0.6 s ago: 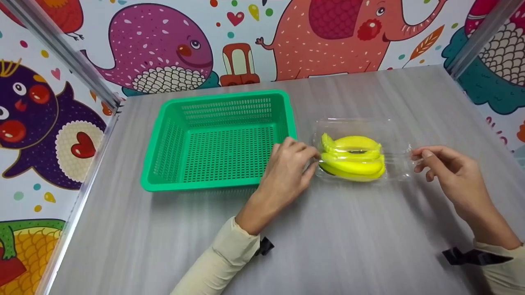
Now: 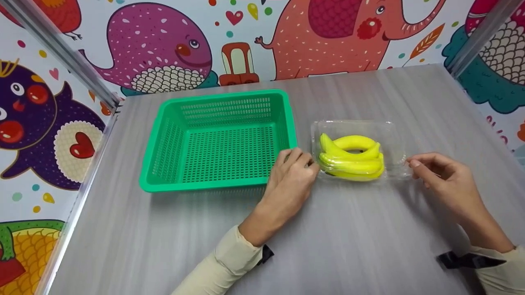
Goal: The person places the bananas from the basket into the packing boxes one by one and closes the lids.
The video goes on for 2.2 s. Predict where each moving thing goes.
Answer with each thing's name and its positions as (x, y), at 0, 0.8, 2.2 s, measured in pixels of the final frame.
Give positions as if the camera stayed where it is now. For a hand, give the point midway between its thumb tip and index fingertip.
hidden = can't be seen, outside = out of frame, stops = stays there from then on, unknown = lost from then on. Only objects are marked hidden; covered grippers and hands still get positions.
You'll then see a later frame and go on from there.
left hand: (314, 171) (333, 198) (328, 187)
right hand: (411, 167) (410, 174) (403, 183)

